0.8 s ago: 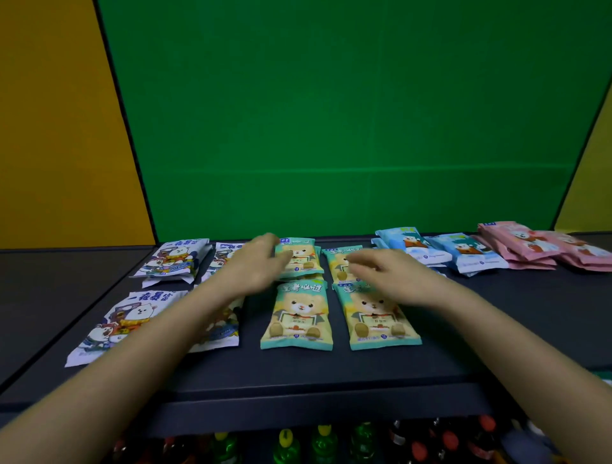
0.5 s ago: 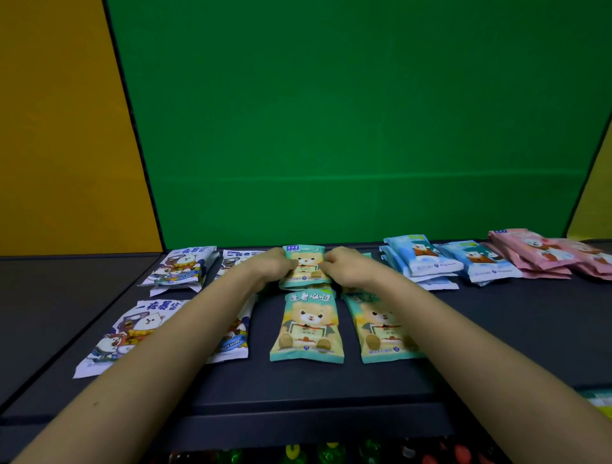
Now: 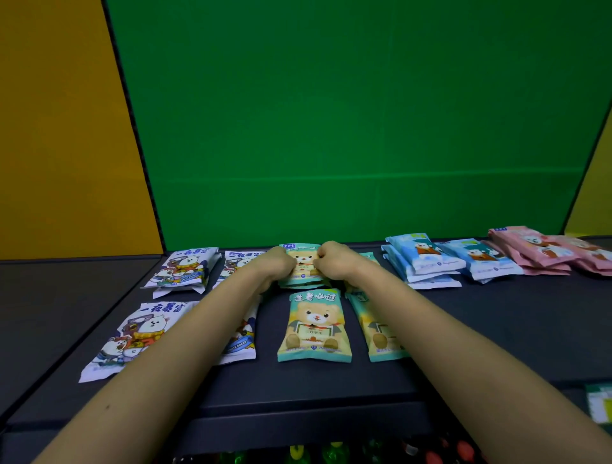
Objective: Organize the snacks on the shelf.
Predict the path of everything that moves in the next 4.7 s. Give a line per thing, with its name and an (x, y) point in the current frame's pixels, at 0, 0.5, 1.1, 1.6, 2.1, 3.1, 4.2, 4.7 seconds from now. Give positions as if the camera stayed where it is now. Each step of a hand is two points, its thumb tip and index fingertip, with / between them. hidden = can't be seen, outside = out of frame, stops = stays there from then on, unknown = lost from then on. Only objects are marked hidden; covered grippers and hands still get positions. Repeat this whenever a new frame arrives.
green and yellow snack packet: (360, 273) (362, 272) (359, 268) (350, 266) stops
blue bear snack packet: (425, 253) (425, 253) (425, 253) (427, 251) (434, 244) (473, 330) stops
blue bear snack packet: (483, 257) (483, 257) (483, 257) (481, 257) (490, 257) (555, 320) stops
blue bear snack packet: hidden hidden hidden hidden hidden (517, 267) (473, 262) (472, 262)
left hand: (292, 259)/(291, 263) (331, 245)/(340, 241) (348, 261)/(344, 258) (452, 244)/(411, 251) (438, 244)/(435, 249) (472, 307)/(440, 298) (433, 279)/(421, 278) (510, 239)/(494, 245)
right hand: (315, 260)/(320, 268) (379, 263)/(371, 261) (386, 258)/(378, 255) (466, 253)/(485, 253) (463, 254)/(503, 254) (552, 305)/(535, 285) (487, 274)/(470, 261) (585, 233)/(571, 223)

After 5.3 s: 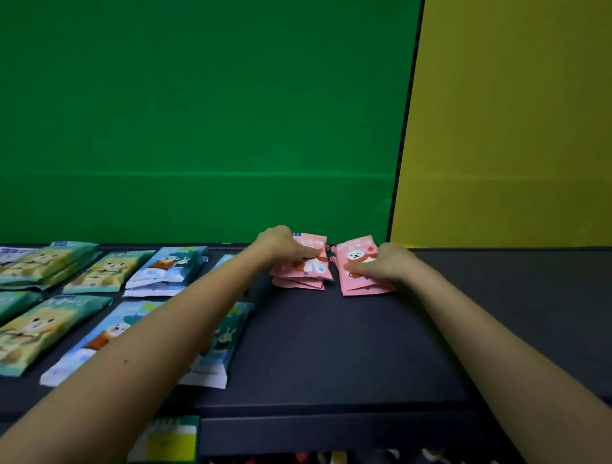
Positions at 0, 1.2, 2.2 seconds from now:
pink bear snack packet: (306, 256) (308, 327) (295, 331)
pink bear snack packet: (361, 261) (386, 336) (383, 333)
pink snack packet stack: (299, 281) (299, 281) (303, 264)
pink bear snack packet: (369, 289) (369, 289) (353, 268)
left hand: (319, 251)/(291, 256) (311, 333)/(318, 297) (308, 256)/(290, 250)
right hand: (341, 264)/(372, 271) (388, 350)/(365, 303) (350, 276)/(351, 255)

